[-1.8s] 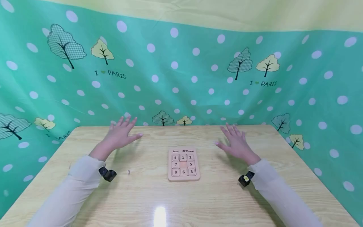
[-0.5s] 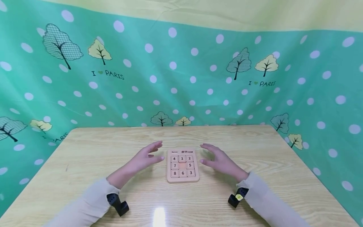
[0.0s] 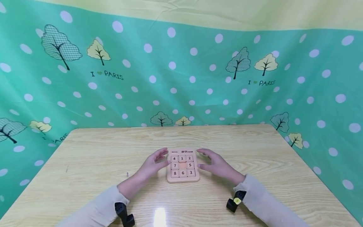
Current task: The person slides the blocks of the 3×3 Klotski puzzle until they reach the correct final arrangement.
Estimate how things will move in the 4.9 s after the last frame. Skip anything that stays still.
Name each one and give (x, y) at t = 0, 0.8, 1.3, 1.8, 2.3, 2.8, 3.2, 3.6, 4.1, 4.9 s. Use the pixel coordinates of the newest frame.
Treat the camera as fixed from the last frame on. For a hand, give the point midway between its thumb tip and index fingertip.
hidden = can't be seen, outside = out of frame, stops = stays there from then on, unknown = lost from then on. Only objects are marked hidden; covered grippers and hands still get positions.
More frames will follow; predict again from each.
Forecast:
number 5 puzzle tile: (190, 165) (190, 165) (190, 165) (190, 165) (187, 165) (182, 165) stops
left hand: (166, 156) (167, 160) (167, 164) stops
right hand: (196, 158) (193, 162) (192, 165) (191, 164) (189, 165) (183, 165) (188, 159) (190, 159) (191, 164) (182, 158)

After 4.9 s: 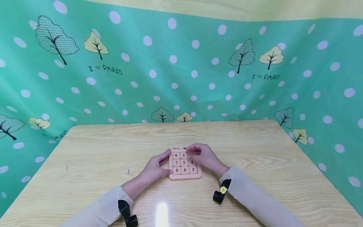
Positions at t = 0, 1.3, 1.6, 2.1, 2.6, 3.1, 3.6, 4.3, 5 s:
number 1 puzzle tile: (184, 155) (183, 155) (184, 156) (185, 156) (189, 155) (192, 154) (193, 154) hidden hidden
right hand: (184, 155) (178, 156) (177, 156) (180, 156) (184, 155) (186, 155) (187, 155) (180, 155) (171, 156)

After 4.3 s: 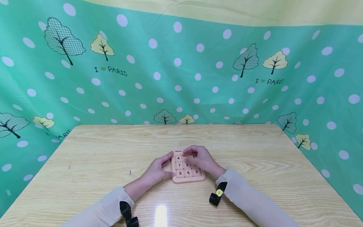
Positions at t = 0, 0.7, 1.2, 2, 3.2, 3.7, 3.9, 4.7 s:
right hand: (182, 157) (174, 158) (173, 157) (178, 158) (179, 165) (178, 166) (178, 165) (177, 162)

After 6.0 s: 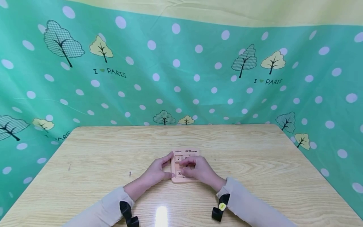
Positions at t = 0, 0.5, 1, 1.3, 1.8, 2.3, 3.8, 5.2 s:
number 8 puzzle tile: (179, 173) (179, 173) (179, 173) (180, 173) (179, 167) stops
number 6 puzzle tile: (188, 173) (188, 173) (188, 173) (188, 173) (188, 173) (188, 173) (187, 173) (179, 173)
right hand: (177, 169) (179, 174) (178, 174) (179, 174) (177, 167) (177, 166) (189, 174) (180, 175)

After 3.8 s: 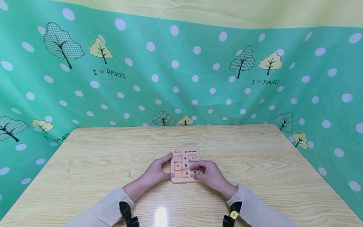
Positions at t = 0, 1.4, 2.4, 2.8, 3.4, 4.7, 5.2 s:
number 6 puzzle tile: (187, 173) (179, 173) stops
number 3 puzzle tile: (195, 172) hidden (195, 172) (195, 172) (190, 173) (187, 174) (187, 174)
right hand: (188, 174) (179, 174) (197, 173) (196, 173) (191, 174) (192, 170) (195, 167)

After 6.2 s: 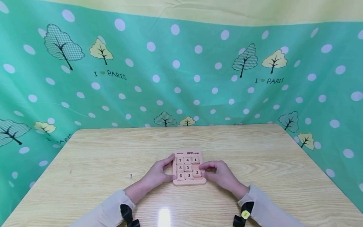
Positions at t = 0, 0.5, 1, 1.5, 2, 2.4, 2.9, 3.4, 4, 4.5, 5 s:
number 1 puzzle tile: (196, 160) (196, 160) (196, 160) (196, 160) (195, 160) (195, 160) (196, 166) (196, 168) (196, 169) hidden hidden
right hand: (199, 173) (198, 175) (198, 169) (196, 163) (194, 161) (194, 161) (194, 166) (194, 168) (186, 161) (183, 161) (182, 161)

